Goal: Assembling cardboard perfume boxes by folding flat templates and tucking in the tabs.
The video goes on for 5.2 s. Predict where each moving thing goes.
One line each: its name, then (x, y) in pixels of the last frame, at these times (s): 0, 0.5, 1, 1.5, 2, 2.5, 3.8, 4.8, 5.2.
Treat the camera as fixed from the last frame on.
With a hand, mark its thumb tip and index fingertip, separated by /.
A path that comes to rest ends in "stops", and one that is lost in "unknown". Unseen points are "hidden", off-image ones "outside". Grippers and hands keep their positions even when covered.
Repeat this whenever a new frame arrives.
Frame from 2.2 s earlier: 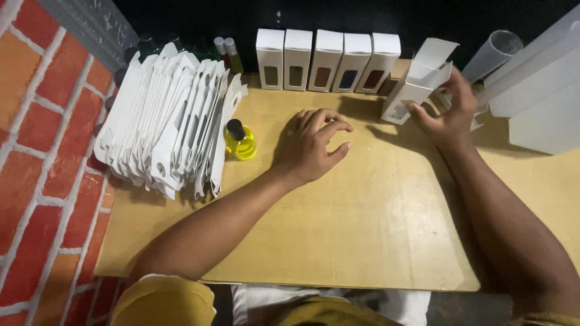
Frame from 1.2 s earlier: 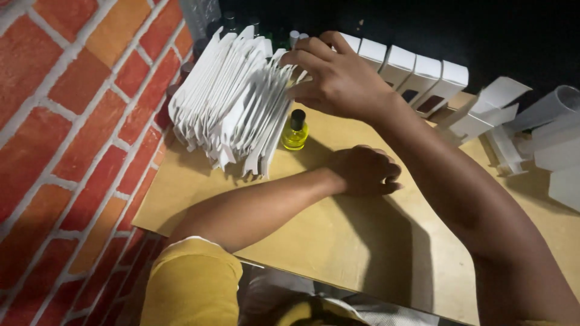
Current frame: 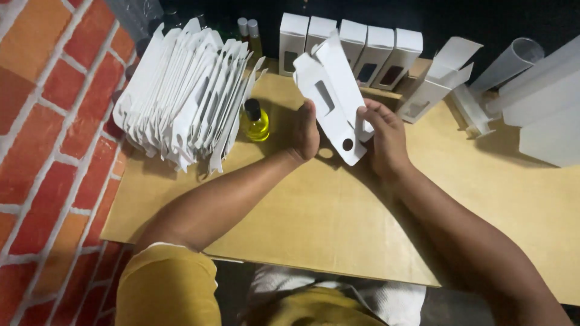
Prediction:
white cardboard perfume box template with window: (333, 98) (334, 104) (331, 105) (347, 106) (349, 105) (350, 95) (317, 84) (307, 89) (315, 86)
left hand: (312, 90)/(336, 89) (321, 107)/(335, 96) (320, 100)/(339, 78) (362, 133)/(348, 78) (352, 127)/(349, 86) (351, 102)/(361, 86) (308, 83)/(325, 81) (301, 83)/(313, 83) (320, 78)/(310, 79)
right hand: (359, 107)/(357, 104) (354, 115)/(349, 112) (340, 129)/(343, 113) (341, 137)/(336, 116) (335, 153)/(339, 116) (334, 147)/(346, 109) (342, 121)/(346, 123) (324, 155)/(337, 138) (351, 143)/(352, 140)

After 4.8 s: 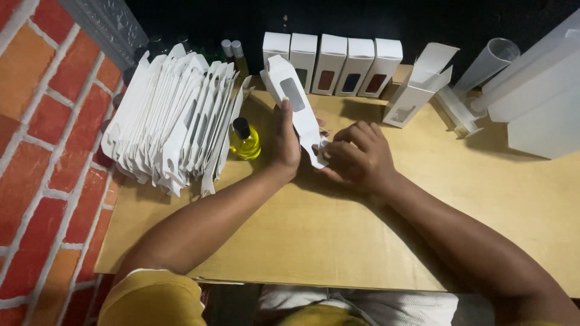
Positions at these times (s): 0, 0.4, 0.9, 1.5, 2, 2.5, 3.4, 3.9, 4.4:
white cardboard perfume box template with window: (294, 105) (301, 102) (310, 105) (314, 106) (310, 93) (343, 126) (349, 161) (336, 152) (337, 159)
left hand: (287, 100)/(300, 99) (305, 94)/(297, 95) (305, 97)/(300, 99) (319, 102)/(301, 96) (325, 111)/(295, 97) (348, 137)/(335, 124) (340, 159)/(325, 172) (343, 167)/(318, 128) (345, 188)/(333, 128)
right hand: (316, 168)/(327, 150) (341, 155)/(343, 151) (324, 163)/(328, 158) (340, 139)/(359, 144) (335, 141)/(337, 137) (348, 136)/(361, 110) (368, 162)/(360, 148) (354, 152)/(372, 113) (349, 173)/(367, 131)

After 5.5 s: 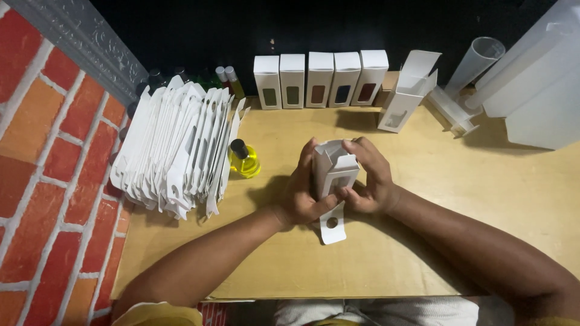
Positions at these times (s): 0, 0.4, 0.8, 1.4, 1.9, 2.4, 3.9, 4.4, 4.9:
white cardboard perfume box template with window: (335, 172) (339, 177) (336, 179) (330, 175) (332, 178) (334, 188) (334, 192) (335, 193) (333, 184)
left hand: (346, 194)/(314, 140) (342, 200)/(321, 148) (341, 199)/(324, 161) (330, 192)/(317, 151) (337, 198)/(316, 159) (341, 203)/(330, 172) (342, 214)/(318, 182) (345, 215)/(331, 179) (338, 205)/(324, 154)
right hand: (345, 192)/(345, 142) (348, 193)/(368, 151) (341, 192)/(362, 156) (338, 193)/(342, 196) (343, 202)/(340, 194) (346, 217)/(341, 202) (349, 213)/(333, 191) (346, 207)/(345, 194) (338, 198)/(347, 176)

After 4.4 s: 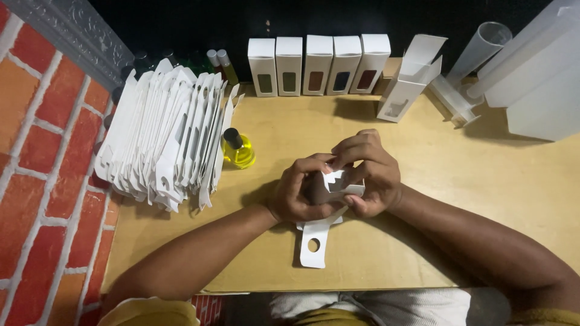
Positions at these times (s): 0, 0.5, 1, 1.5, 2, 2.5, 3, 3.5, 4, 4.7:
white cardboard perfume box template with window: (333, 187) (332, 177) (333, 181) (327, 176) (331, 172) (334, 169) (337, 168) (331, 161) stops
left hand: (344, 209)/(330, 172) (337, 199)/(323, 145) (340, 197)/(328, 179) (334, 191)/(319, 177) (334, 192)/(329, 177) (336, 179)/(329, 168) (334, 181)/(329, 172) (337, 177)/(321, 162) (336, 176)/(321, 161) (339, 180)/(326, 156)
right hand: (346, 201)/(344, 187) (338, 192)/(347, 169) (335, 199)/(348, 175) (348, 202)/(338, 188) (372, 198)/(347, 171) (338, 158)/(354, 152) (343, 163)/(331, 127) (342, 158)/(340, 123) (354, 176)/(337, 166) (346, 172)/(342, 140)

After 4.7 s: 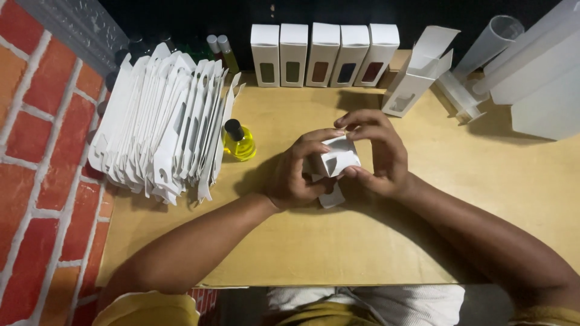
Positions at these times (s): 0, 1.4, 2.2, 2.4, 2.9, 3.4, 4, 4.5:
white cardboard perfume box template with window: (335, 159) (332, 161) (338, 126) (336, 130) (337, 135) (345, 147) (344, 153) (345, 153)
left hand: (342, 175)/(330, 151) (309, 155)/(314, 113) (337, 156)/(319, 115) (339, 161)/(313, 112) (331, 159)/(319, 115) (328, 171)/(331, 129) (329, 172)/(343, 144) (339, 181)/(338, 129)
right hand: (351, 168)/(348, 135) (339, 164)/(334, 102) (361, 138)/(360, 103) (358, 149)/(360, 114) (344, 167)/(350, 146) (363, 185)/(368, 141) (364, 189)/(361, 147) (388, 196)/(345, 131)

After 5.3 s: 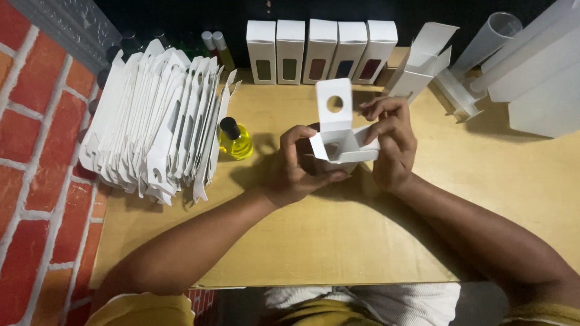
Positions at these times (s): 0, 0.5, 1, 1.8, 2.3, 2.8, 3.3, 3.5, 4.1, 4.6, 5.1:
white cardboard perfume box template with window: (339, 149) (337, 148) (337, 161) (340, 156) (332, 157) (330, 157) (331, 143) (333, 142) (330, 147) (320, 140) (318, 129)
left hand: (344, 178)/(311, 138) (342, 172)/(310, 126) (329, 162)/(319, 131) (339, 169)/(323, 127) (324, 152)/(314, 124) (336, 167)/(323, 134) (331, 156)/(307, 119) (332, 157)/(319, 123) (334, 168)/(313, 113) (342, 163)/(313, 102) (338, 143)/(304, 98)
right hand: (388, 138)/(366, 138) (390, 147)/(358, 139) (372, 215)/(339, 160) (342, 153)/(339, 89) (348, 191)/(344, 150) (317, 196)/(321, 147) (351, 176)/(354, 135) (385, 135)/(369, 112) (351, 173)/(338, 132) (342, 140)/(333, 127) (381, 114)/(371, 109)

